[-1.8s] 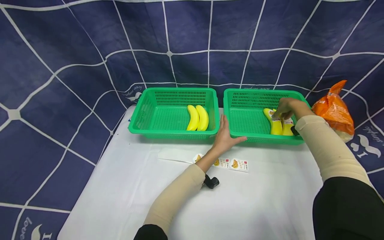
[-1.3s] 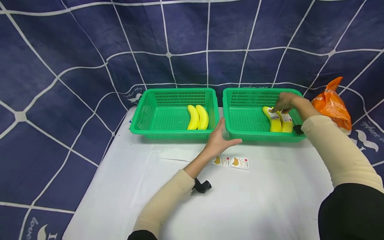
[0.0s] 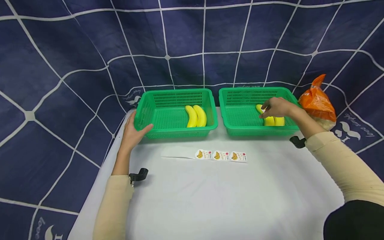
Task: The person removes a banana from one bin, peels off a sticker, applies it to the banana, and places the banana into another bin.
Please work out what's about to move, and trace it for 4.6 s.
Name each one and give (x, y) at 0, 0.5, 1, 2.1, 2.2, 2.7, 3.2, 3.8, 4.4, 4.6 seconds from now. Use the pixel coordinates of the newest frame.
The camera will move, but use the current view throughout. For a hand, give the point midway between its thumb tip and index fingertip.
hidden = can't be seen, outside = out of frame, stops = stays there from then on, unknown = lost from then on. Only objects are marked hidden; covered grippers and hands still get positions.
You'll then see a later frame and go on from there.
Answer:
right hand: (260, 113) (260, 115) (256, 117) (204, 104) (199, 103) (187, 101) (188, 108) (188, 110) stops

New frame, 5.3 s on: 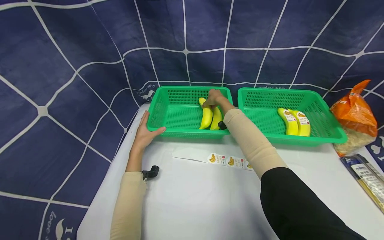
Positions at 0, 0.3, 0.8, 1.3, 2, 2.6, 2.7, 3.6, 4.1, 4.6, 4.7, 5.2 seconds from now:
yellow banana: (207, 115) (209, 110) (221, 105) (238, 123) (244, 180) (242, 200) stops
left hand: (152, 119) (152, 119) (151, 119) (151, 119) (152, 118) (151, 119) (150, 119) (203, 166) (203, 169) stops
right hand: (204, 105) (206, 99) (218, 93) (233, 109) (239, 163) (236, 185) (236, 185) (236, 184) (235, 181) (220, 158) (215, 158) (208, 161)

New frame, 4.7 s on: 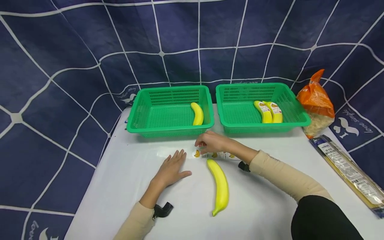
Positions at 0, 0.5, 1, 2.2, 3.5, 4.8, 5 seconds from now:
white sticker with banana picture: (200, 154) (200, 154) (197, 154) (203, 152) (219, 157) (222, 178) (222, 177)
right hand: (196, 151) (190, 155) (188, 154) (195, 150) (216, 150) (217, 170) (217, 170)

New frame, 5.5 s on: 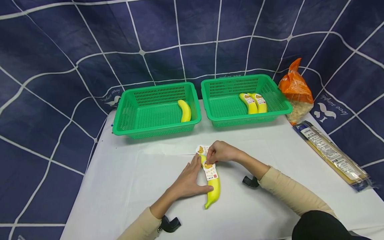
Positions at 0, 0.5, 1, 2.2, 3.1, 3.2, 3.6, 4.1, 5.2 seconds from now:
right hand: (206, 165) (208, 162) (207, 167) (216, 175) (209, 167) (209, 167) (208, 168) (206, 168) (205, 174)

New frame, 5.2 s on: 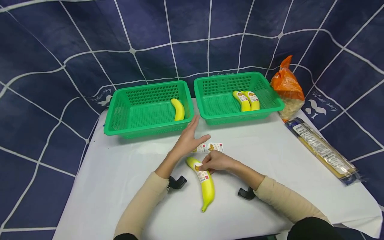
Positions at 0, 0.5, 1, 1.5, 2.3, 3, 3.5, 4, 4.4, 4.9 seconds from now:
yellow banana: (206, 183) (208, 184) (209, 185) (219, 179) (236, 109) (231, 93) (232, 103) stops
white sticker with banana picture: (202, 173) (204, 176) (205, 175) (214, 169) (232, 101) (229, 88) (231, 98) (231, 102) stops
left hand: (202, 125) (209, 110) stops
right hand: (198, 173) (200, 173) (202, 173) (211, 167) (231, 97) (229, 85) (231, 97) (231, 101) (232, 100) (234, 93)

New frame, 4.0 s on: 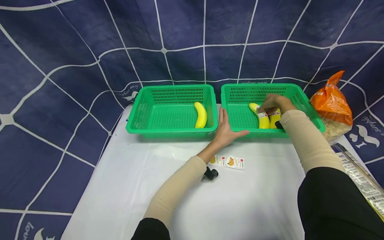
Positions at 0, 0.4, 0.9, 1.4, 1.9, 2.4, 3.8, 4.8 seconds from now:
left hand: (235, 118) (235, 119) (235, 118) (235, 119) (235, 124) (195, 126) (132, 120) (132, 120)
right hand: (261, 112) (262, 111) (266, 104) (267, 108) (266, 110) (261, 115) (233, 120) (208, 107)

